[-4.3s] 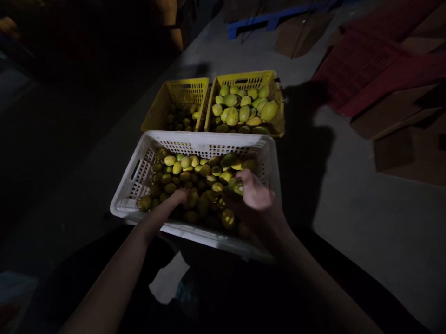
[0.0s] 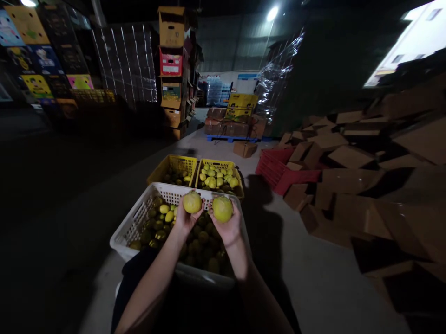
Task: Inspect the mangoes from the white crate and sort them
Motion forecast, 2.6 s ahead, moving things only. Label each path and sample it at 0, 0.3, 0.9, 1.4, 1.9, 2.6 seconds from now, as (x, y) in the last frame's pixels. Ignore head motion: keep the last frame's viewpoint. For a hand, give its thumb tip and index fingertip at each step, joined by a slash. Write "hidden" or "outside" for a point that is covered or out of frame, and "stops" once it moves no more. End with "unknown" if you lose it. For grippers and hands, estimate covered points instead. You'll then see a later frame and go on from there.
round yellow-green mango: (222, 209) (217, 206) (219, 210) (211, 204) (215, 209) (216, 208)

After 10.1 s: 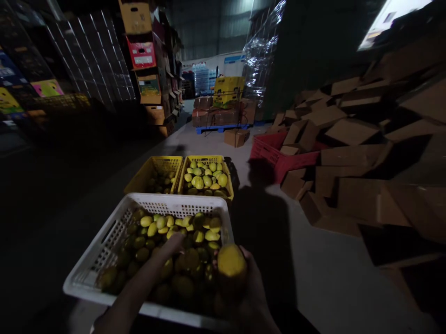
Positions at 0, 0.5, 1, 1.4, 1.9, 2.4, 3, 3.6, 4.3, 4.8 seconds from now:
large golden-yellow mango: hidden (213, 264) (204, 269) (195, 274) (196, 277) (194, 275) (193, 273) (192, 266) (142, 235) (136, 242)
large green mango: hidden (160, 245) (131, 250) (151, 253) (153, 264) (152, 263) (151, 264) (150, 256) (136, 271) (171, 245)

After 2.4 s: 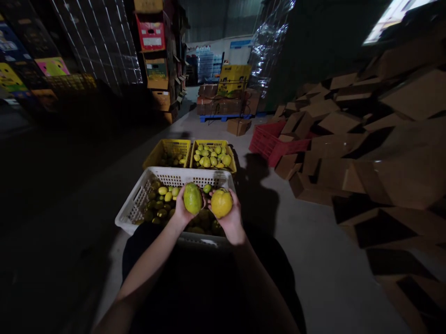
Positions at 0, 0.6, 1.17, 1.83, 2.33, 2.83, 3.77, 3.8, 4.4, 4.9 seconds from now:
large golden-yellow mango: (222, 203) (220, 203) (219, 200) (188, 179) (179, 188) (183, 185) (179, 195) (179, 195) (178, 187) (178, 189)
large green mango: (192, 199) (192, 199) (190, 195) (186, 198) (207, 186) (202, 187) (204, 190) (204, 190) (202, 186) (209, 187)
right hand: (227, 189)/(219, 189) (226, 189)/(217, 189) (226, 190)/(217, 189) (180, 206)/(182, 186) (212, 172)/(204, 173) (207, 179)/(206, 178) unknown

